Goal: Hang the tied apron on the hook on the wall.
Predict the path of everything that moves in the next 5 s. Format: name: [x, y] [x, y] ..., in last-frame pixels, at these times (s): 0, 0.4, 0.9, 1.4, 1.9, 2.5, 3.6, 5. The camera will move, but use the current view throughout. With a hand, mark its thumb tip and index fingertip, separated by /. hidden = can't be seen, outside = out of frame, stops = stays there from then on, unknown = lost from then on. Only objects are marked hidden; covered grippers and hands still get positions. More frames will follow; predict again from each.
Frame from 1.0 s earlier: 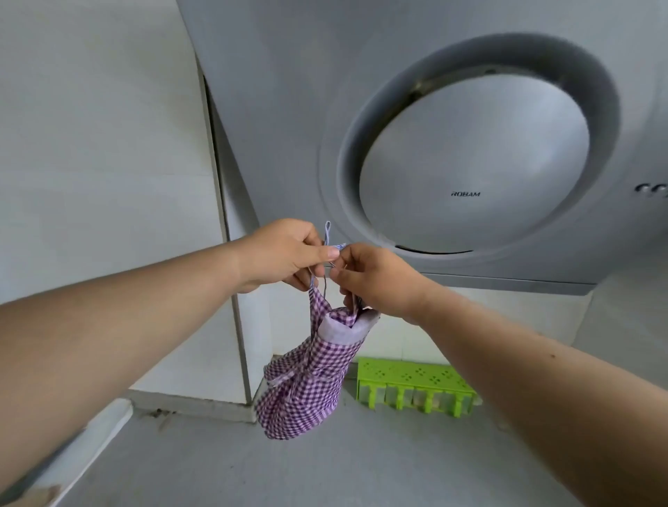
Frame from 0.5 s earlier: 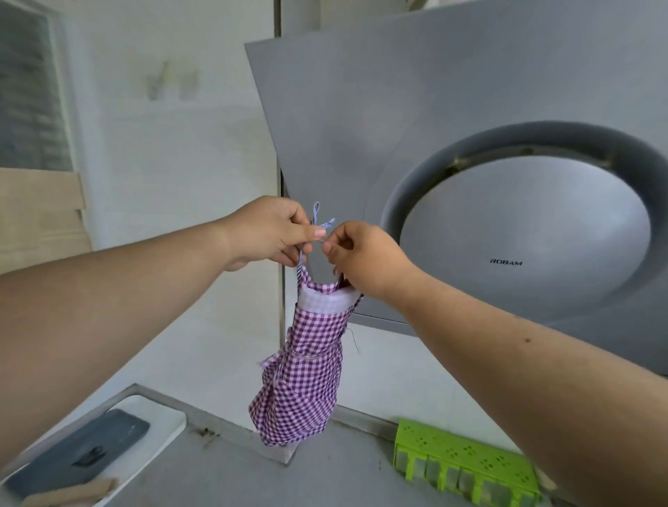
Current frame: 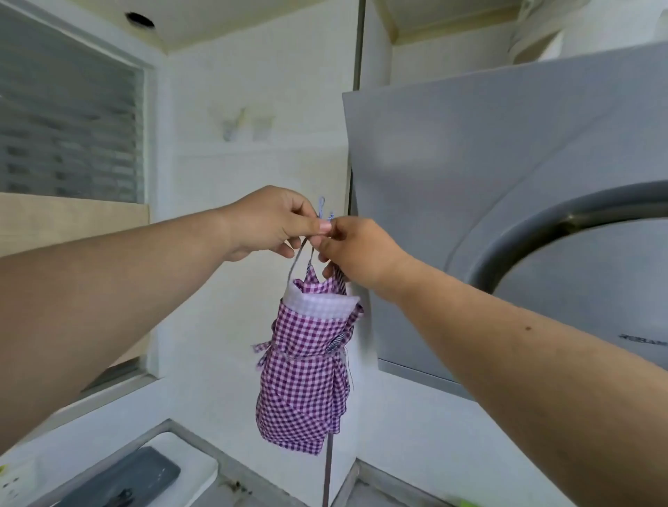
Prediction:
purple checkered apron: [306, 363] [245, 288] [216, 232] [213, 211] [218, 210] [218, 222] [208, 221] [211, 219]
left hand: [332, 224]/[315, 231] [247, 169]/[242, 179] [203, 161]/[218, 170] [214, 165]/[215, 163] [210, 158]/[215, 160] [205, 176]/[213, 183] [209, 229]/[221, 239] [211, 249]/[210, 258]
right hand: [312, 233]/[320, 244] [243, 181]/[243, 190] [218, 146]/[217, 150] [212, 127]/[216, 131] [228, 124]/[232, 124] [232, 142]/[231, 135] [206, 219]/[206, 217] [214, 257]/[220, 259]

